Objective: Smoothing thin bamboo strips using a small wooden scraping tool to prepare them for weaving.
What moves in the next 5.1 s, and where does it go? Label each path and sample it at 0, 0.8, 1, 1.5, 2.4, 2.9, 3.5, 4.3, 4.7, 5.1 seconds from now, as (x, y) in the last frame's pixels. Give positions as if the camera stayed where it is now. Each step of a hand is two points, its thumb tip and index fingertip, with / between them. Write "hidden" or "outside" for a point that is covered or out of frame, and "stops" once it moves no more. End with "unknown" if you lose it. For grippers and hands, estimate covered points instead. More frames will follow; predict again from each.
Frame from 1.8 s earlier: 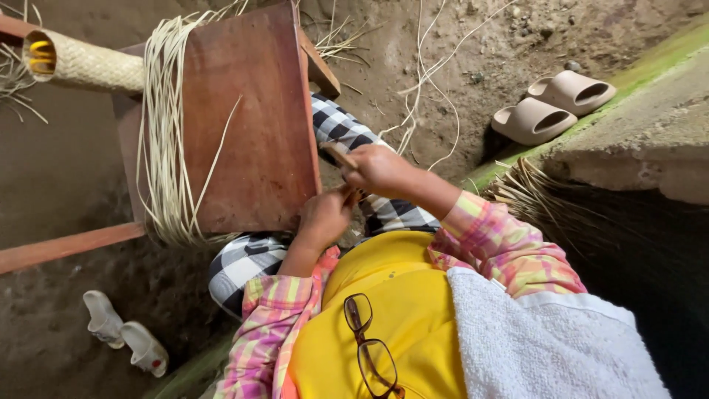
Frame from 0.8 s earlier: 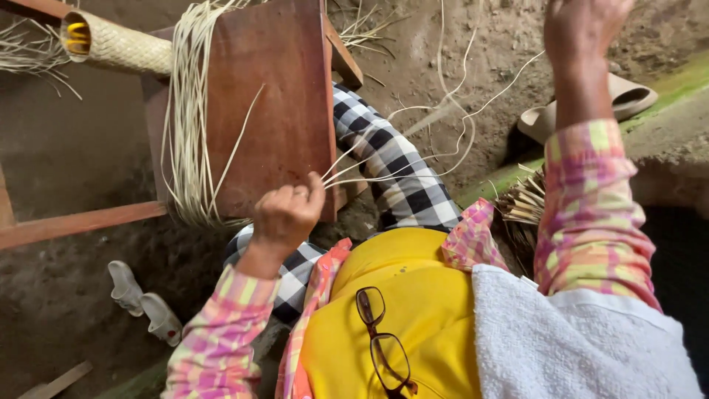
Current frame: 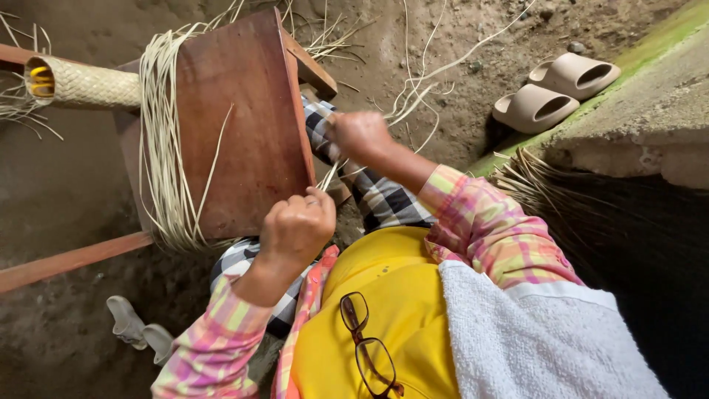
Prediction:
flat wooden scraping tool: (330, 129) (369, 112) (317, 160) (365, 81) (320, 152) (387, 60) (395, 92) (438, 65) (351, 189) (362, 141)
small bunch of thin bamboo strips: (388, 120) (388, 113) (378, 111) (386, 162) (430, 148) (397, 179) (393, 184) (388, 187) (403, 171) (410, 184)
left hand: (307, 197)/(313, 186) (319, 181)/(313, 195) (317, 182)/(309, 193) (336, 234)/(315, 257) (331, 189)/(337, 200) (324, 244)/(320, 249) (308, 234)/(306, 234) (301, 295)/(289, 301) (322, 243)/(311, 256) (336, 237)/(321, 256)
right hand: (332, 132)/(342, 132) (361, 128)/(344, 126) (310, 164)/(313, 167) (358, 88)/(370, 97) (320, 162)/(334, 159) (382, 54)/(383, 47) (386, 101)/(386, 110) (431, 70)/(435, 74) (333, 202)/(321, 206) (352, 144)/(358, 149)

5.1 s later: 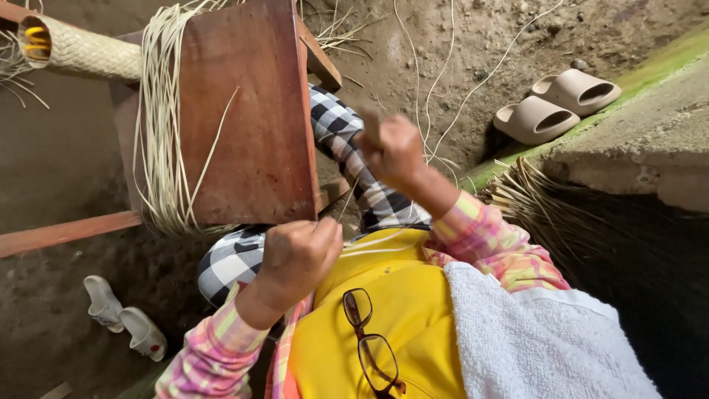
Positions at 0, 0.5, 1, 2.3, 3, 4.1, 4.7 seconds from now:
flat wooden scraping tool: (373, 135) (531, 109) (491, 131) (433, 137) (421, 145) (449, 128) (382, 139)
small bunch of thin bamboo strips: (419, 183) (426, 145) (398, 66) (415, 77) (399, 79) (396, 70) (404, 61)
left hand: (340, 229)/(325, 247) (288, 129)/(286, 148) (359, 122)/(347, 99) (391, 167)/(393, 159) (393, 169)/(394, 165) (385, 161)/(385, 166) (378, 156)/(376, 168)
right hand: (363, 137)/(368, 142) (526, 101)/(517, 116) (477, 131)/(473, 149) (413, 134)/(416, 148) (399, 150)/(400, 151) (431, 118)/(418, 130) (370, 140)/(381, 151)

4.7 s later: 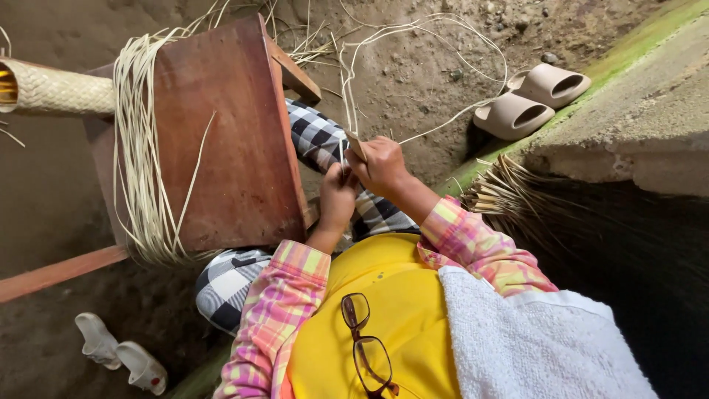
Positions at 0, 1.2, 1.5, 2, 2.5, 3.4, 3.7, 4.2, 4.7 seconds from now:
flat wooden scraping tool: (358, 150) (320, 156) (315, 140) (463, 22) (318, 191) (415, 90) (329, 201) (432, 42) (315, 160)
small bunch of thin bamboo strips: (371, 72) (351, 83) (345, 82) (298, 126) (331, 102) (307, 125) (329, 107) (324, 136) (304, 109)
left hand: (357, 165)/(356, 177) (323, 176)/(323, 181) (323, 182)/(326, 191) (273, 234)/(275, 228) (304, 186)/(305, 187) (294, 217)/(298, 213) (310, 203)/(314, 207) (314, 244)/(316, 240) (322, 224)/(323, 224)
right hand: (346, 151)/(358, 161) (310, 162)/(312, 160) (307, 148)/(319, 153) (450, 17)/(455, 35) (319, 171)/(319, 174) (400, 85)/(386, 84) (311, 188)/(312, 190) (417, 50)/(423, 66) (316, 170)/(325, 172)

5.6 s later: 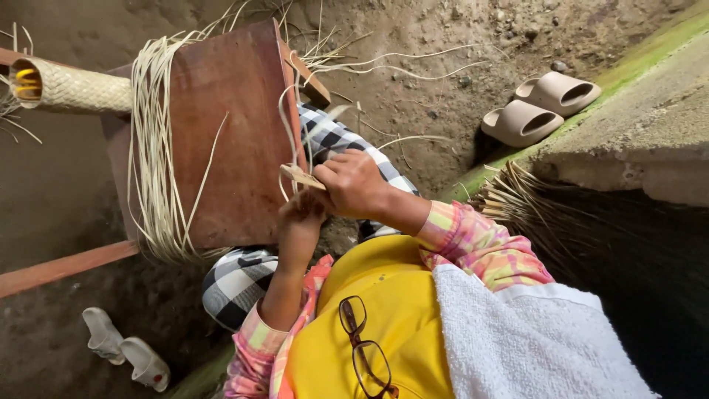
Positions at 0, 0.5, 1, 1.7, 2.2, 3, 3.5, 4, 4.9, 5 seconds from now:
flat wooden scraping tool: (307, 178) (360, 91) (432, 53) (405, 74) (377, 127) (444, 51) (321, 115) (427, 55) (355, 165) (405, 88)
small bunch of thin bamboo strips: (305, 111) (304, 131) (300, 125) (307, 146) (312, 129) (289, 128) (319, 85) (313, 136) (317, 129) (312, 133)
left hand: (323, 193)/(326, 214) (321, 214)/(321, 219) (306, 201)/(310, 200) (326, 219)/(332, 216) (323, 201)/(324, 200) (274, 205)/(269, 210) (334, 176)/(342, 171) (302, 217)/(303, 220) (340, 183)/(340, 184) (348, 200)/(348, 200)
right hand: (307, 184)/(323, 180) (360, 102)/(368, 107) (416, 47)/(411, 67) (400, 58)/(405, 67) (370, 127)/(365, 133) (431, 56)/(441, 71) (329, 124)/(341, 127) (426, 57)/(430, 70) (349, 142)/(356, 154) (382, 80)/(395, 94)

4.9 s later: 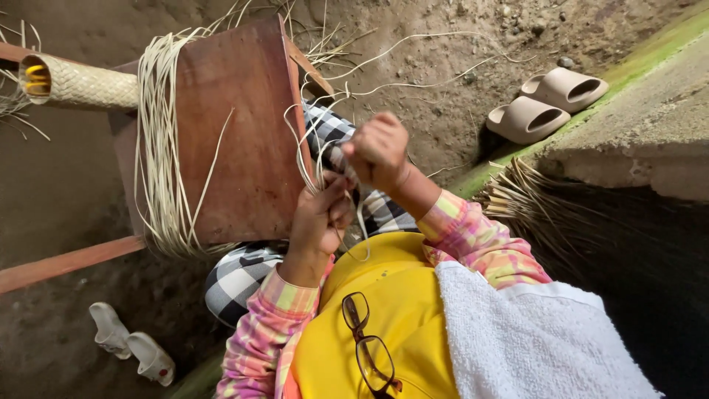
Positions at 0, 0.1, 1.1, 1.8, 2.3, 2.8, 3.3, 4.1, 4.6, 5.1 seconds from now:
flat wooden scraping tool: (357, 164) (407, 87) (355, 121) (370, 72) (387, 81) (524, 31) (380, 181) (358, 148) (439, 68) (381, 73)
small bunch of thin bamboo strips: (319, 127) (315, 132) (326, 111) (308, 71) (346, 103) (336, 131) (341, 127) (330, 124) (353, 150) (343, 82)
left hand: (342, 182)/(342, 183) (350, 199)/(350, 199) (341, 193)/(338, 204) (324, 137)/(334, 124) (361, 170)/(358, 173) (332, 200)/(334, 201) (354, 181)/(357, 187) (344, 195)/(342, 204) (342, 229)/(335, 236) (324, 129)/(325, 117)
right hand: (351, 141)/(358, 153) (385, 79)/(398, 93) (346, 135)/(350, 141) (371, 74)/(394, 96) (380, 80)/(391, 97) (502, 33)/(494, 48) (361, 169)/(359, 170) (347, 162)/(350, 168) (419, 74)/(424, 90) (384, 90)/(403, 99)

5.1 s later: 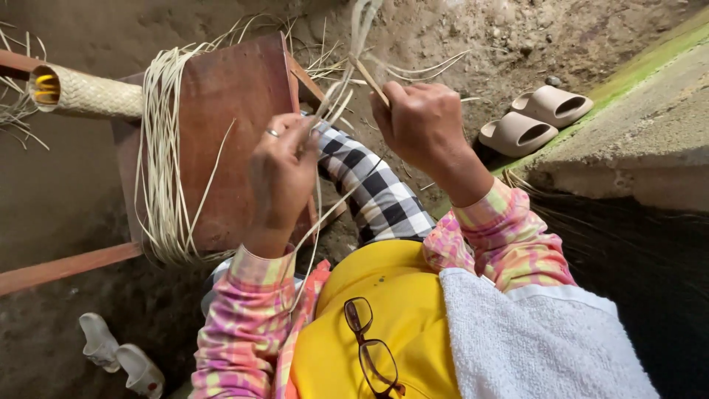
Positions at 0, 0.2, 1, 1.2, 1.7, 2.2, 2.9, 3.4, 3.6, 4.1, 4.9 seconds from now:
flat wooden scraping tool: (373, 85) (381, 84) (441, 70) (474, 63) (325, 180) (454, 25) (345, 157) outside (455, 2) (377, 90) (287, 127)
small bunch of thin bamboo strips: (338, 94) (324, 81) (330, 148) (294, 140) (285, 156) (237, 193) (240, 190) (274, 236) (267, 138) (197, 103) (224, 112)
left hand: (319, 139)/(320, 127) (332, 136)/(330, 130) (316, 236)/(314, 237) (295, 224)/(291, 227) (312, 200)/(304, 214) (262, 254)/(261, 256) (283, 223)/(274, 235) (281, 266)/(281, 272) (143, 34)/(215, 8) (231, 139)/(246, 146) (246, 185)/(255, 197)
right hand: (377, 101)/(395, 110) (376, 98)/(395, 109) (441, 58)/(443, 72) (463, 65)/(451, 84) (314, 182)/(314, 181) outside/(428, 22) (302, 149)/(311, 158) outside outside (360, 86)/(351, 94) (271, 144)/(287, 142)

